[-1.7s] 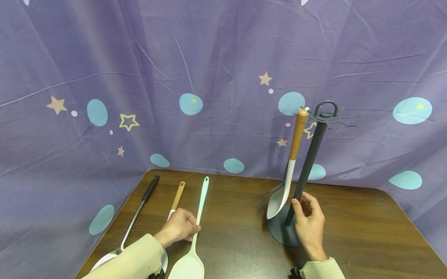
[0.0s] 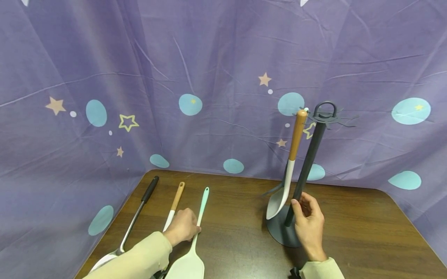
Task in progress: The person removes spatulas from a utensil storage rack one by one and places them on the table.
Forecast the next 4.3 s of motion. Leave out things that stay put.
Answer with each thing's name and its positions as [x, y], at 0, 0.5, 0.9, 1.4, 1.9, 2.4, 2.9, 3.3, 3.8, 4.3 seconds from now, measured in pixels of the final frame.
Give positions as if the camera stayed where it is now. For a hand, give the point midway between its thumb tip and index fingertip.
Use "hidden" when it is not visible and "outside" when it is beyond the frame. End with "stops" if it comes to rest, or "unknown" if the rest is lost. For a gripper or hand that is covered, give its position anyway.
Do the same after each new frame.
pale spatula with mint handle: [196, 237] [196, 237] [196, 237] [196, 236] [196, 237] [193, 250] stops
left hand: [193, 230] [193, 230] [193, 230] [193, 231] [192, 232] [198, 229] [214, 218] [225, 217] [228, 216] [233, 219]

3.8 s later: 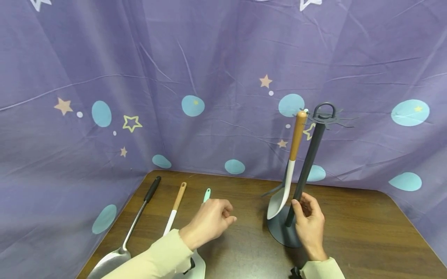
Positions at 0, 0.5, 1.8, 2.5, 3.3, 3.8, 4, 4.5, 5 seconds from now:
left hand: [229, 216] [234, 219] [264, 205] [282, 187] [289, 184] [292, 184] [293, 184] [290, 187] [288, 190]
right hand: [292, 197] [292, 197] [294, 207] [294, 211] [293, 213] [293, 212] [293, 212] [293, 205] [291, 202]

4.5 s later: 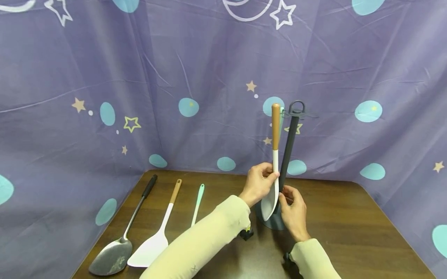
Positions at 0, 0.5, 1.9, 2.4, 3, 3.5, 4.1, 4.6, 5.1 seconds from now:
white spatula with wooden handle: [276, 163] [273, 164] [240, 197] [232, 205] [228, 212] [228, 216] [227, 218] stops
left hand: [273, 173] [271, 175] [238, 199] [229, 205] [225, 211] [223, 216] [222, 220] stops

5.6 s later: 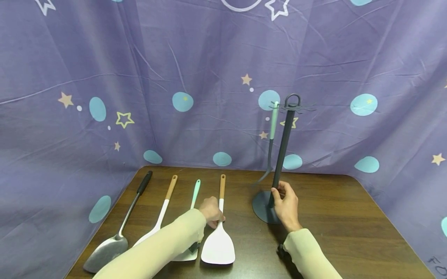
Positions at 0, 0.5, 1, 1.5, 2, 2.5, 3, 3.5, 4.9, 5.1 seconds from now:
white spatula with wooden handle: [221, 216] [221, 215] [220, 214] [221, 214] [224, 226] stops
left hand: [216, 220] [216, 219] [215, 218] [216, 215] [227, 195] [253, 166] [262, 152] stops

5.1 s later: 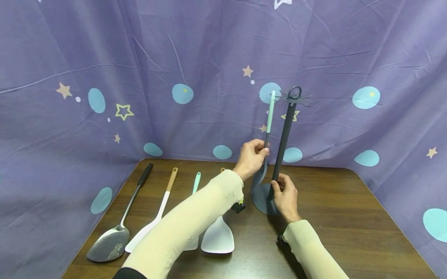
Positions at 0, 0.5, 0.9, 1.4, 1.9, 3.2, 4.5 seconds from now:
dark gray spatula with mint handle: [267, 142] [262, 144] [258, 151] [257, 161] [255, 172] [252, 203] [251, 209]
left hand: [264, 148] [258, 149] [255, 156] [254, 164] [252, 172] [250, 198] [245, 203]

